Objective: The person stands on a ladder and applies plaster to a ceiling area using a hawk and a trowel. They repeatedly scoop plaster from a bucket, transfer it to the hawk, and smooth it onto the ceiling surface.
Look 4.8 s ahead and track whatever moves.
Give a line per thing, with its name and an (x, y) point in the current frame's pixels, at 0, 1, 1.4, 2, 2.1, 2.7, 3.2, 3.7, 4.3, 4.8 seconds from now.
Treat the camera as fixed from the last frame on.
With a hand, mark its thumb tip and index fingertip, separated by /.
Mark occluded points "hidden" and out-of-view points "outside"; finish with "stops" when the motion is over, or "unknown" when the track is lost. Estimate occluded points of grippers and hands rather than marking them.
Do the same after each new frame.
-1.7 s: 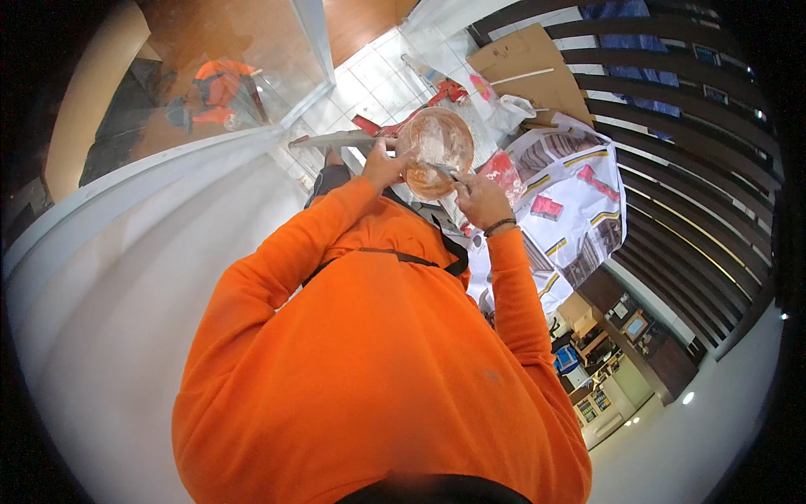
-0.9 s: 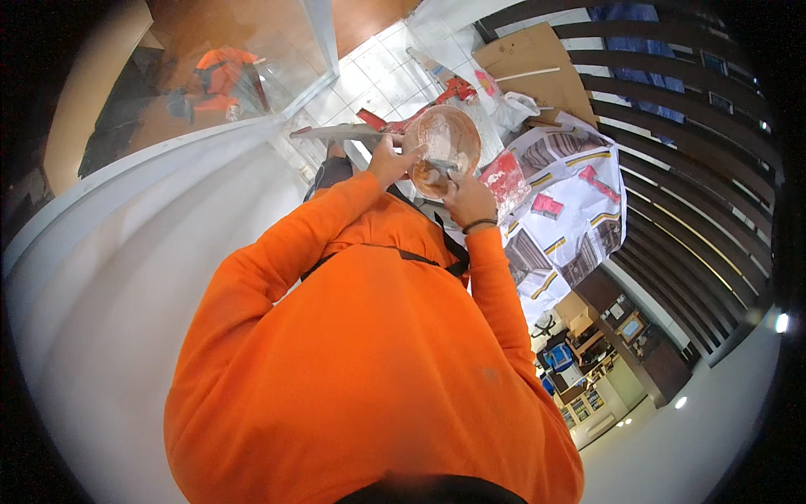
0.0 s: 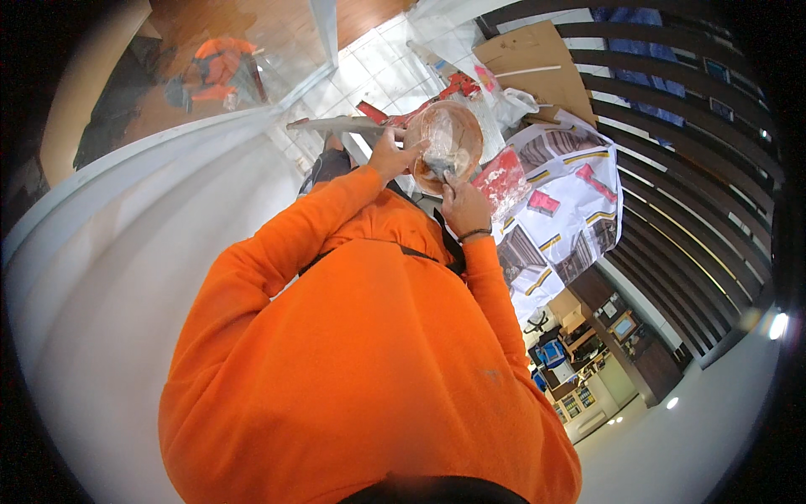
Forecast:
metal putty knife: (442, 174) (452, 160) (481, 159) (475, 159) (476, 161) (512, 160) (536, 156) (545, 157) (507, 170) (479, 175)
red plastic plaster scraper (hawk): (502, 181) (502, 181) (502, 181) (502, 181) (502, 181) (489, 182) (507, 191) (475, 212) (405, 144) (437, 157)
left hand: (429, 142)/(407, 138) (429, 143)/(410, 135) (431, 127)/(422, 108) (433, 117)/(426, 98) (445, 144)/(441, 138) (478, 211)/(481, 206) (487, 223)/(490, 220) (454, 218)/(468, 207) (373, 129)/(388, 124) (423, 136)/(437, 133)
right hand: (449, 186)/(449, 176) (452, 174)/(453, 166) (490, 169)/(479, 160) (479, 171)/(473, 159) (481, 170)/(475, 159) (518, 172)/(514, 159) (547, 170)/(537, 156) (557, 167)/(546, 152) (507, 190)/(504, 166) (492, 190)/(494, 177)

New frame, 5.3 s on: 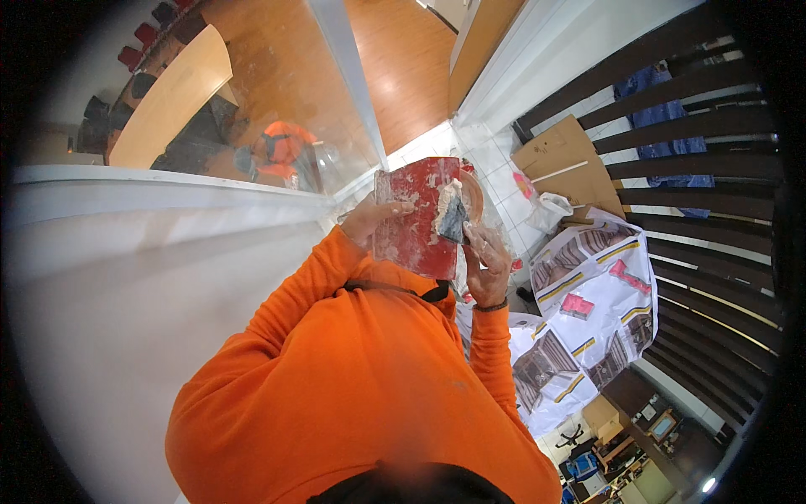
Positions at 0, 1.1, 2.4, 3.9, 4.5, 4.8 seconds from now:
metal putty knife: (457, 228) (464, 237) (496, 233) hidden hidden hidden
red plastic plaster scraper (hawk): (417, 218) (422, 221) (416, 222) (130, 267) (161, 284) (223, 265)
left hand: (401, 207)/(411, 195) (414, 213)/(417, 197) (405, 212)/(412, 207) (146, 273)/(142, 265) (179, 296)/(173, 284) (235, 272)/(232, 259)
right hand: (468, 242)/(465, 226) (466, 249)/(470, 237) (494, 248)/(496, 235) (340, 205)/(327, 183) (149, 133)/(133, 103) unknown

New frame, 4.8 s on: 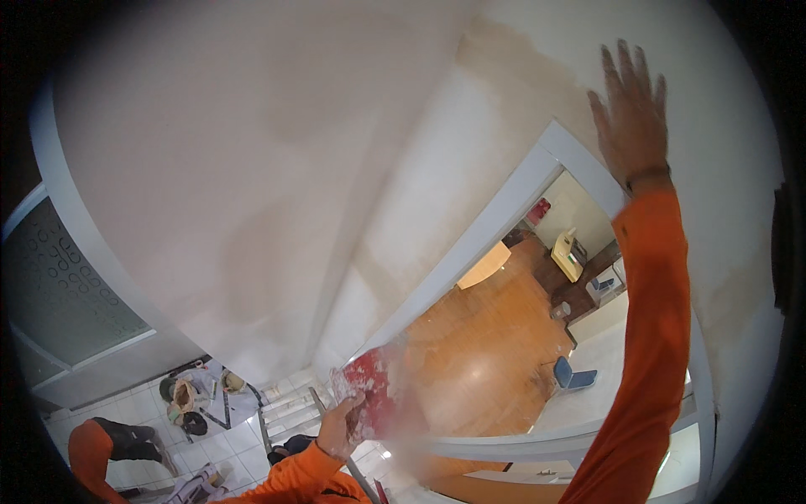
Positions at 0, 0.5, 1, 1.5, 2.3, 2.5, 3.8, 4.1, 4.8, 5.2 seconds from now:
red plastic plaster scraper (hawk): (369, 394) (347, 387) (346, 385) (348, 387) (343, 382) (347, 381) (338, 375) (341, 375) (396, 399) (397, 401)
left hand: (356, 399)/(366, 395) (329, 396)/(337, 388) (324, 395)/(330, 385) (326, 395)/(331, 384) (315, 386)/(326, 372) (318, 386)/(329, 370) (312, 367)/(329, 355) (313, 368)/(329, 356) (368, 390)/(386, 382) (371, 394)/(386, 379)
right hand: (602, 89)/(608, 52) (471, 75)/(480, 42) (494, 83)/(507, 49) (480, 163)/(497, 120) (617, 223)/(657, 184) (664, 313)/(708, 292) (654, 324)/(697, 330) (650, 317)/(697, 312) (635, 310)/(681, 303) (540, 415)/(564, 404)

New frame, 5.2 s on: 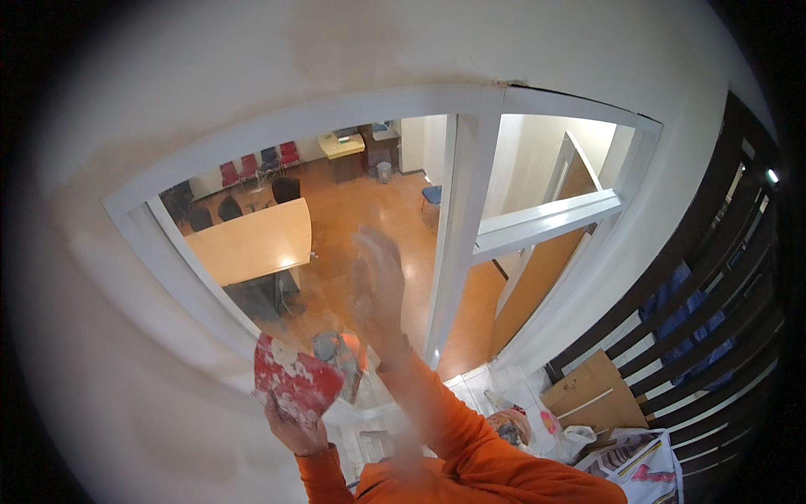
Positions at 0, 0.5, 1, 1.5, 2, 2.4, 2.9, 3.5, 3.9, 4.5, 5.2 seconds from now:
red plastic plaster scraper (hawk): (296, 381) (354, 374) (372, 382) (374, 385) (383, 381) (381, 383) (441, 397) (480, 428) (493, 441) outside outside
left hand: (271, 398)/(272, 378) (355, 404)/(345, 385) (316, 419)/(325, 418) (131, 307)/(117, 297) (157, 305)/(142, 301) (157, 310)/(142, 292) (361, 160)/(356, 107) (463, 121)/(463, 70) (477, 110)/(468, 57) (468, 403)/(465, 397) (424, 432)/(424, 430)
right hand: (348, 266)/(353, 236) (383, 397)/(366, 384) (394, 385)/(378, 375) (395, 392)/(389, 380) (398, 395)/(390, 387) (398, 395)/(393, 384) (449, 421)/(448, 404) (487, 454)/(492, 433) (491, 466)/(493, 451) outside outside

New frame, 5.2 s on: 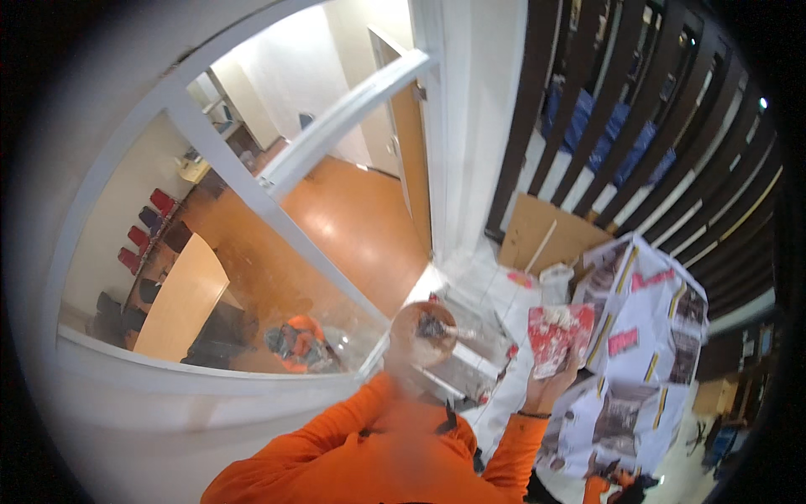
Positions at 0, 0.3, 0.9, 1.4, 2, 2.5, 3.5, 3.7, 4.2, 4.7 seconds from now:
red plastic plaster scraper (hawk): (559, 338) (531, 322) (508, 320) (521, 310) (487, 268) (461, 218) (488, 194) (464, 189) (354, 181) (346, 158)
left hand: (388, 328)/(389, 327) (398, 334)/(403, 335) (401, 338)/(411, 342) (398, 339)/(401, 343) (407, 335)/(414, 337) (410, 346)/(414, 346) (409, 346)/(414, 346) (413, 345)/(417, 346) (432, 351)/(429, 344) (428, 360)/(426, 357)
right hand: (577, 348)/(575, 328) (551, 327)/(544, 311) (530, 319)/(520, 304) (540, 311)/(533, 298) (503, 262)/(499, 252) (476, 206)/(470, 202) (510, 176)/(502, 174) (488, 174)/(480, 169) (374, 156)/(362, 162) (367, 137)/(349, 143)

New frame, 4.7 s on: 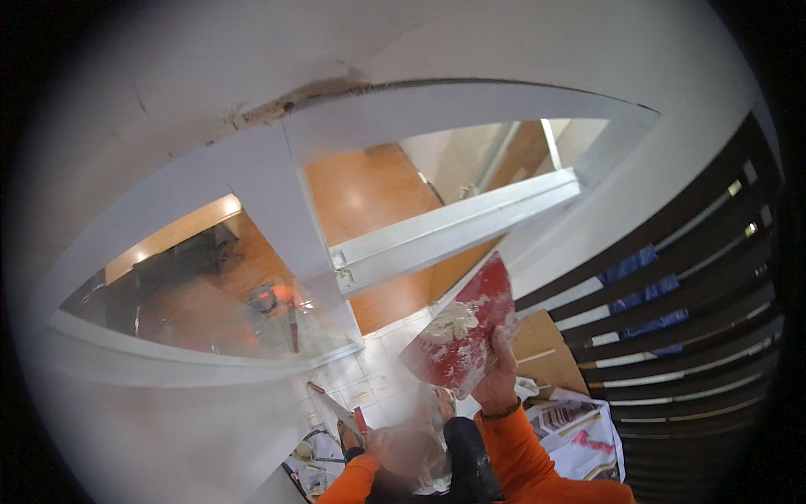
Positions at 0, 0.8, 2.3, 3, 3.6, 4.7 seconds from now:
metal putty knife: (424, 457) (424, 457) (424, 457) (430, 450) (468, 433) (490, 399)
red plastic plaster scraper (hawk): (463, 330) (492, 272) (358, 374) (350, 434) (351, 435) (376, 404)
left hand: (387, 437)/(386, 432) (389, 440)/(381, 434) (315, 417)/(321, 389) (296, 450)/(312, 426) (320, 447)/(323, 432) (345, 437)/(352, 410)
right hand: (500, 330)/(476, 310) (528, 331)/(536, 271) (443, 438)/(446, 427) (432, 470)/(435, 454) (489, 450)/(475, 435) (528, 402)/(501, 410)

